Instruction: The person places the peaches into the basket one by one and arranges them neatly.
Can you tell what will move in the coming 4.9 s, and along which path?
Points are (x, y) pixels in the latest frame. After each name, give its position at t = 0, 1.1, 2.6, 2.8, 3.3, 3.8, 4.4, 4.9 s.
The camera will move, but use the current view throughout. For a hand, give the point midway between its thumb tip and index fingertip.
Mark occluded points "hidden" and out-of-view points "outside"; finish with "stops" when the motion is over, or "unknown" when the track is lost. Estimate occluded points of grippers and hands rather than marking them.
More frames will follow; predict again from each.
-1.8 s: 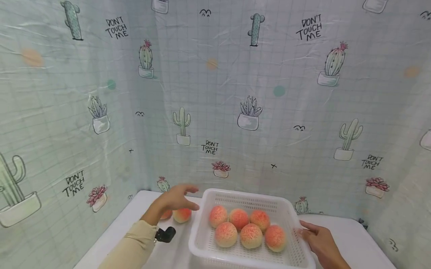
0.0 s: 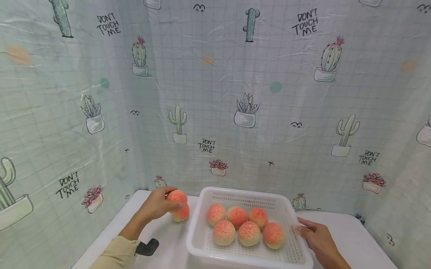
pink-orange peach: (177, 200) (227, 215) (270, 245) (271, 248) (273, 251) (269, 252) stops
left hand: (178, 199) (233, 218) (272, 249) (276, 253) (276, 259) (271, 254) (191, 201) (180, 207)

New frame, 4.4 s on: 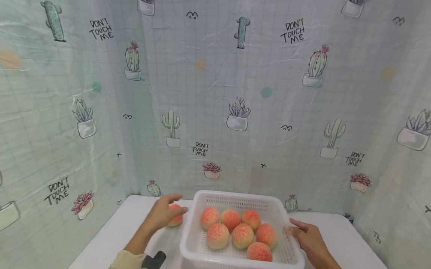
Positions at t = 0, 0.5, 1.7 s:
left hand: (185, 205) (174, 211) unknown

